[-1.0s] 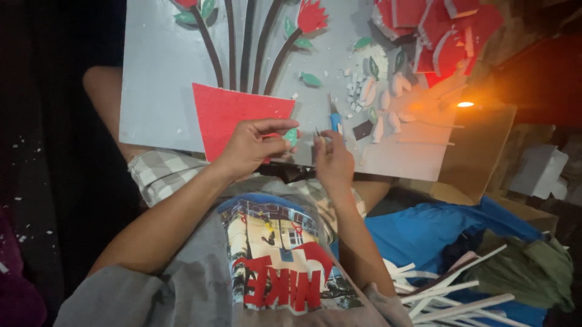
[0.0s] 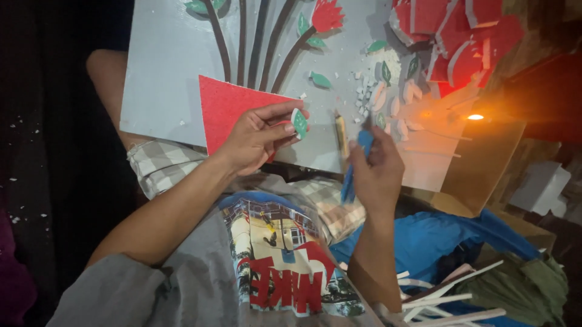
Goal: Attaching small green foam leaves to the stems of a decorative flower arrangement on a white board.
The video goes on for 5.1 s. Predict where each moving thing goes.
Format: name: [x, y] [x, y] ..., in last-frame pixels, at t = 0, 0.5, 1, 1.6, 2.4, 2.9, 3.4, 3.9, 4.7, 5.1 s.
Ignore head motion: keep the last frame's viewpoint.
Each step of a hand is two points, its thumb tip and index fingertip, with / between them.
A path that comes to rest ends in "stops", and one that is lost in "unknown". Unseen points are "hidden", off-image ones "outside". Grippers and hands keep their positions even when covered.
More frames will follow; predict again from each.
small green foam leaf: [299, 124] [299, 123] [300, 127] [301, 134] [301, 143] [305, 144] [308, 139] [307, 140] [302, 140] [310, 112]
blue utility knife: [358, 158] [326, 173] [321, 179] [331, 179] [337, 178] [359, 186] [348, 187] [336, 182] [361, 174] [376, 143]
left hand: [293, 129]/[298, 104] [293, 128]/[298, 104] [294, 132]/[300, 112] [294, 138]/[302, 117] [294, 147]/[301, 127] [299, 144]/[310, 125] [303, 148]/[311, 120] [299, 147]/[308, 123] [302, 143]/[308, 122] [310, 117]/[314, 101]
right hand: [353, 146]/[370, 128] [315, 166]/[316, 151] [314, 165]/[313, 153] [318, 173]/[315, 161] [331, 174]/[321, 161] [347, 175]/[346, 160] [337, 177]/[337, 164] [323, 176]/[320, 165] [360, 162]/[366, 138] [367, 148]/[385, 131]

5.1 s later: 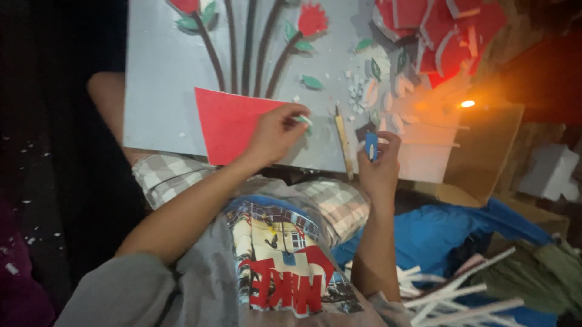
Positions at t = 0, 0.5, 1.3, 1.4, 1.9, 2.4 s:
small green foam leaf: [305, 122] [313, 119] [326, 114] [326, 114] [312, 121] [310, 123]
blue utility knife: [371, 148] [365, 139] [363, 131] [363, 131] [369, 140] [369, 140]
left hand: [305, 127]/[308, 112] [325, 110]/[322, 106] [318, 115]/[327, 107] [322, 117]/[329, 104] [318, 128]/[317, 111] [318, 136]/[314, 112]
right hand: [363, 153]/[379, 136] [358, 145]/[368, 127] [358, 138]/[370, 123] [359, 137]/[370, 123] [333, 141]/[336, 135] [320, 145]/[329, 129]

